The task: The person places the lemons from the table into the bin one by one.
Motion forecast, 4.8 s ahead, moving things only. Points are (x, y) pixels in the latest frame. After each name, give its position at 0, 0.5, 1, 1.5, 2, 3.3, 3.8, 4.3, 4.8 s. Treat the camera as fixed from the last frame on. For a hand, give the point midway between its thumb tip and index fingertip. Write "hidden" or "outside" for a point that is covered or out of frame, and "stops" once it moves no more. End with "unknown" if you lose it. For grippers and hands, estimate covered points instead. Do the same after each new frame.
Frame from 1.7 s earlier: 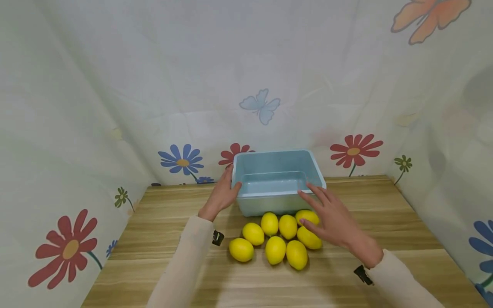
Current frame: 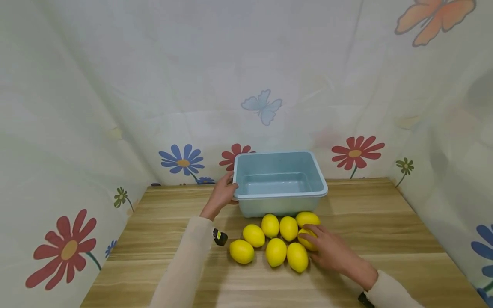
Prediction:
yellow lemon: (308, 240) (308, 241) (308, 242) (308, 242) (310, 238) (309, 210) (306, 198) (298, 185) (289, 177)
right hand: (297, 243) (296, 242) (295, 241) (295, 241) (298, 238) (297, 211) (294, 198) (288, 184) (282, 175)

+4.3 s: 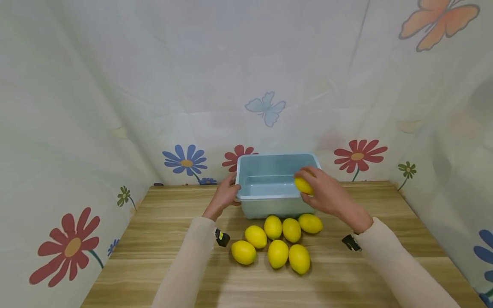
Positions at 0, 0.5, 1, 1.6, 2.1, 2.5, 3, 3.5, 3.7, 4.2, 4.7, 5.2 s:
yellow lemon: (304, 184) (297, 175) (293, 167) (286, 158) (284, 158) (285, 159) (285, 162) (261, 194) stops
right hand: (291, 186) (285, 176) (282, 168) (276, 160) (276, 160) (277, 163) (278, 165) (281, 165) (280, 162) (279, 164) (279, 170) (281, 177)

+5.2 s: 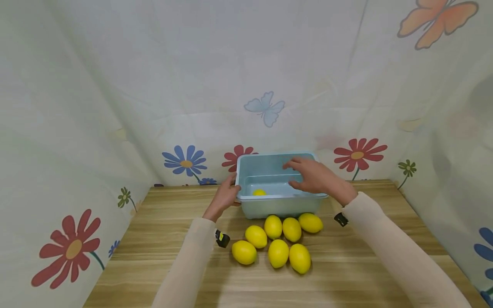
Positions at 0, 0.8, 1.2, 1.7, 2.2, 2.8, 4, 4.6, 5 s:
right hand: (280, 177) (287, 198) (291, 210) (297, 225) stops

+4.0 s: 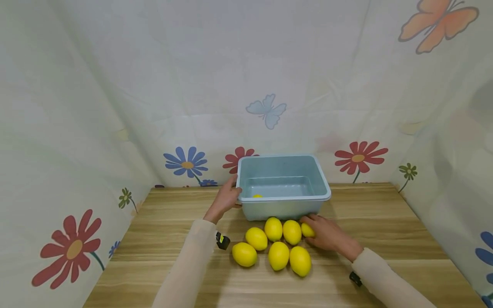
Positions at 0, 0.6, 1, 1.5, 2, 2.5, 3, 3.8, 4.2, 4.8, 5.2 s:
yellow lemon: (309, 228) (310, 227) (309, 226) (306, 224) (305, 218) (305, 210) (306, 205) (307, 193) (303, 183) (300, 167) (299, 160)
right hand: (296, 228) (298, 227) (297, 225) (294, 225) (292, 218) (291, 210) (293, 205) (295, 193) (292, 185) (289, 169) (288, 163)

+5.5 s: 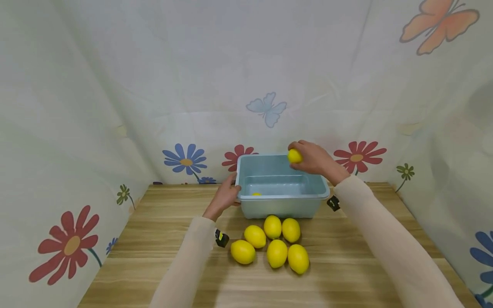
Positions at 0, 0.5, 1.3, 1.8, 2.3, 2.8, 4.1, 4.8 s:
yellow lemon: (295, 157) (289, 154) (290, 158) (288, 162) (294, 174) hidden hidden hidden
right hand: (284, 159) (279, 157) (281, 160) (280, 163) (282, 165) (282, 163) (276, 181) (277, 203)

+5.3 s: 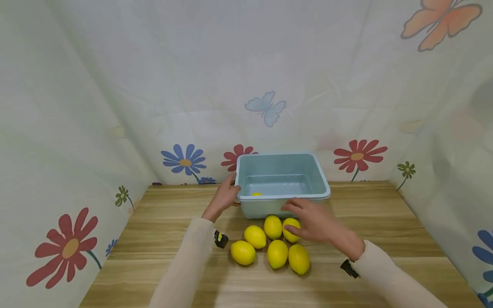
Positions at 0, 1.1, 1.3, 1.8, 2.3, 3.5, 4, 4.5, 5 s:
yellow lemon: (299, 259) (299, 259) (299, 259) (299, 259) (301, 261) (301, 255) (300, 248) (304, 235) (305, 219)
right hand: (278, 218) (283, 250) (284, 254) (284, 259) (286, 260) (286, 256) (286, 249) (288, 236) (289, 222)

